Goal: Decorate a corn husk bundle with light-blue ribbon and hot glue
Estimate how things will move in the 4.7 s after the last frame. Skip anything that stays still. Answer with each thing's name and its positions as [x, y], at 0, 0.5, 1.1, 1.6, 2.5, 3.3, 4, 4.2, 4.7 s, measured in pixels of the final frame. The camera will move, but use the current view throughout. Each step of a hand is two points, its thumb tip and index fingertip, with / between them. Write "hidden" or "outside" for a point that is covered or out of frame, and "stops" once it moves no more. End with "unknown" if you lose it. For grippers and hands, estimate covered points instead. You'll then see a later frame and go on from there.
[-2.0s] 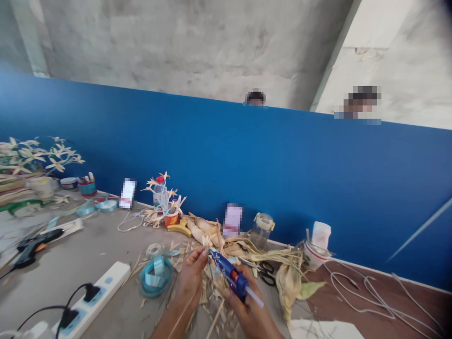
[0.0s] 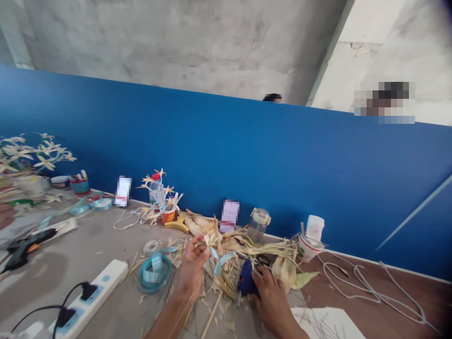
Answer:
blue hot glue gun: [246, 278] [251, 265] stops
corn husk flower sprig with light-blue ribbon: [211, 250] [217, 255] [223, 258] [230, 257] [221, 254] [222, 257] [222, 273] stops
left hand: [209, 249]/[202, 237] [217, 254]/[211, 241] [218, 257]/[219, 249] unknown
right hand: [259, 292]/[250, 273] [221, 261]/[216, 257] [223, 255]/[224, 258] [232, 248]/[233, 253] [229, 258]/[229, 257] [235, 256]/[233, 252] [219, 277]/[219, 280] [218, 275]/[220, 278] [219, 275]/[224, 278]

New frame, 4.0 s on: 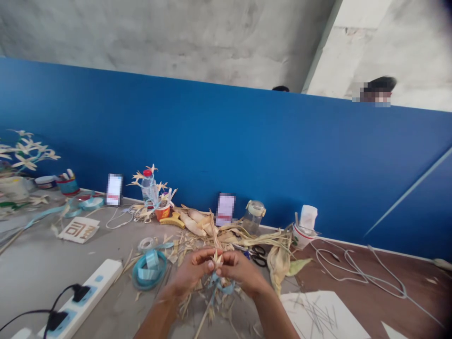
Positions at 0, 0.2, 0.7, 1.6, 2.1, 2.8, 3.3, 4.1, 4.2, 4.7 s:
left hand: [217, 263]/[221, 255] [218, 266]/[218, 258] [217, 260]/[219, 247] [215, 256]/[213, 253] [217, 259]/[215, 258] [219, 254]/[217, 258] [216, 251]/[216, 253] [214, 257]/[218, 257] [214, 258]/[217, 259] [210, 255]/[214, 260]
right hand: [214, 271]/[214, 273] [213, 270]/[216, 272] [214, 269]/[219, 271] [221, 264]/[221, 264] [221, 263]/[223, 266] [222, 267]/[225, 269] [224, 272]/[220, 270] [217, 263]/[229, 265] stops

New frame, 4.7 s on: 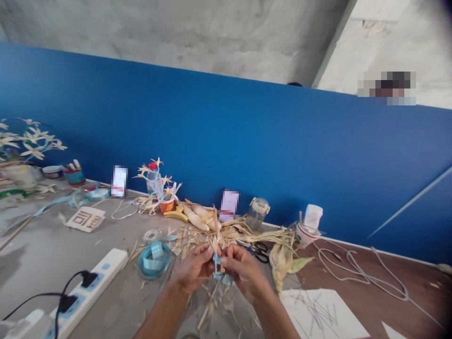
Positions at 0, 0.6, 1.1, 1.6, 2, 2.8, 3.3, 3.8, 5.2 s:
left hand: [215, 249]/[218, 254] [220, 248]/[223, 255] [224, 251]/[222, 257] [222, 257]/[225, 252] [224, 259]/[226, 257] [224, 259]/[226, 256] [223, 258]/[224, 256] [225, 257]/[226, 260] [223, 254]/[223, 257]
right hand: [223, 260]/[233, 261] [224, 259]/[232, 263] [225, 263]/[228, 272] [231, 262]/[234, 270] [228, 263]/[232, 270] [227, 266]/[230, 272] [226, 265]/[230, 267] [231, 265]/[232, 271] [225, 266]/[228, 267]

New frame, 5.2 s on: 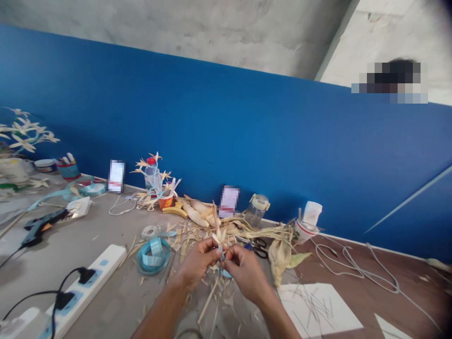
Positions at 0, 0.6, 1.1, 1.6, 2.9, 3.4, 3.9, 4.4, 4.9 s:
corn husk flower sprig with light-blue ribbon: [221, 253] [223, 254] [224, 250] [225, 250] [222, 247] [224, 247] [229, 243] [225, 243] [221, 243]
left hand: [224, 251]/[223, 254] [225, 253]/[222, 255] [219, 238]/[217, 248] [226, 248]/[224, 247] [224, 246]/[224, 248] [224, 246]/[225, 246] [226, 244]/[225, 249] [231, 248]/[228, 241] [227, 247]/[225, 243]
right hand: [225, 263]/[229, 264] [229, 267]/[228, 267] [229, 253]/[234, 253] [227, 249]/[234, 251] [225, 249]/[227, 245] [224, 249]/[229, 249] [235, 243]/[236, 243] [233, 247]/[228, 244] [229, 249]/[224, 247]

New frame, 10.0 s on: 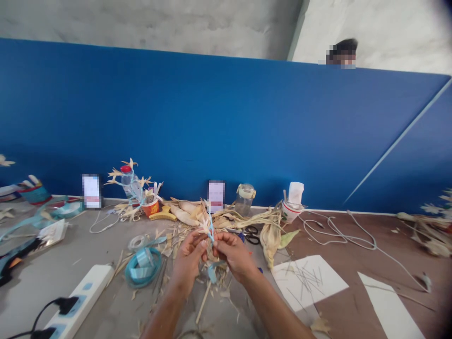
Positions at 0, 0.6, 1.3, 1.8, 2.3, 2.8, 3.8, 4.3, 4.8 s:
left hand: [209, 241]/[207, 233] [208, 240]/[207, 242] [206, 241]/[205, 241] [206, 241]/[206, 242] [206, 240]/[206, 241] [213, 243]/[213, 244] [210, 241]/[208, 244] [209, 241]/[208, 243] unknown
right hand: [213, 242]/[213, 246] [212, 245]/[207, 246] [216, 246]/[212, 248] [216, 250]/[216, 249] [216, 247]/[218, 249] [219, 243]/[224, 250] [232, 252]/[230, 248] [248, 219]/[250, 206] [210, 246]/[213, 252]

